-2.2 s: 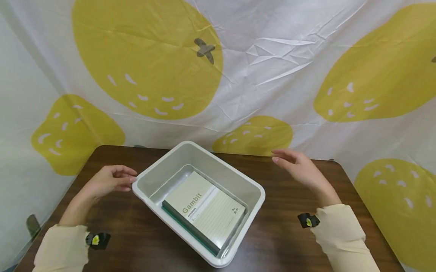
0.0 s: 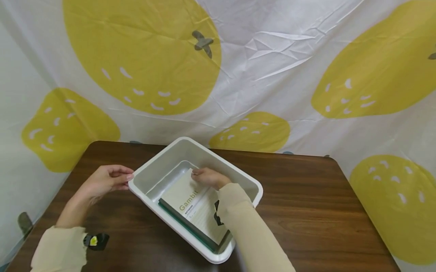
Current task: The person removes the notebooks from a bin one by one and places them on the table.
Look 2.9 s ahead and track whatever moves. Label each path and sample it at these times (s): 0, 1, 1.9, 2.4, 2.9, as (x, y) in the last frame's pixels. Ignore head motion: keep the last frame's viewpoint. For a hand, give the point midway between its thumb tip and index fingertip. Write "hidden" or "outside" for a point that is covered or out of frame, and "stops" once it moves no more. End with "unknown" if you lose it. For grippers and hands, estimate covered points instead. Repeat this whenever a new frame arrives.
beige Gambit notebook: (202, 207) (199, 209) (195, 197) (201, 172) (236, 141)
right hand: (196, 172) (198, 173) (197, 160) (214, 132) (256, 102)

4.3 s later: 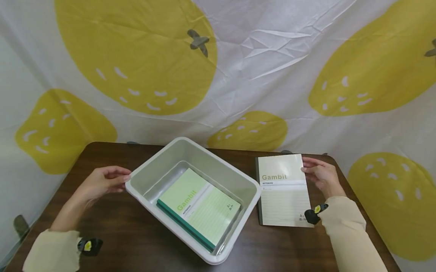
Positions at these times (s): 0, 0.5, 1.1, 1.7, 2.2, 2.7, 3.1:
beige Gambit notebook: (284, 190) (279, 198) (278, 198) (266, 182) (263, 178) stops
right hand: (298, 161) (297, 173) (285, 195) (272, 178) (270, 174) (275, 148) (252, 130)

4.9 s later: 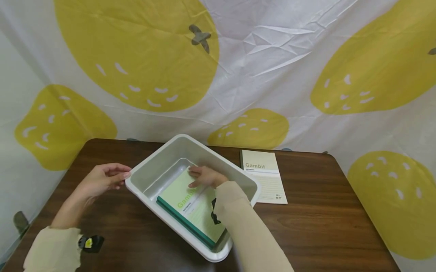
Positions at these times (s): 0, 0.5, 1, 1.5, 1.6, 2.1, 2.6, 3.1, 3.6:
green Gambit notebook: (198, 206) (197, 207) (195, 207) (195, 207) (195, 206) (193, 204) (193, 193) (191, 180) (192, 152)
right hand: (193, 175) (194, 170) (195, 173) (195, 170) (194, 169) (193, 169) (196, 156) (203, 143) (212, 112)

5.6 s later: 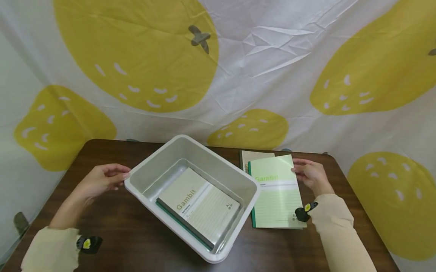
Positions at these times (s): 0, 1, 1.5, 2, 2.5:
right hand: (290, 163) (290, 165) (288, 149) (278, 134) (253, 127)

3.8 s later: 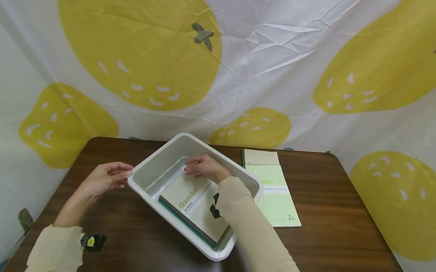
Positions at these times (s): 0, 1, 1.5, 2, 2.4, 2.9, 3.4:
beige Gambit notebook: (201, 204) (198, 207) (197, 208) (198, 207) (196, 205) (195, 202) (193, 194)
right hand: (191, 165) (195, 170) (196, 173) (196, 171) (196, 169) (194, 165) (196, 156)

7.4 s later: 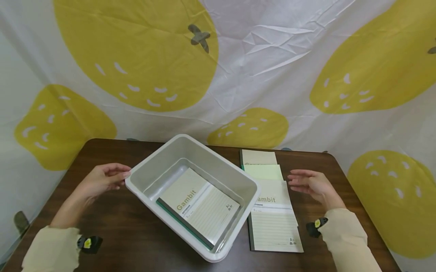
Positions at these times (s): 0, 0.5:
right hand: (290, 173) (283, 149)

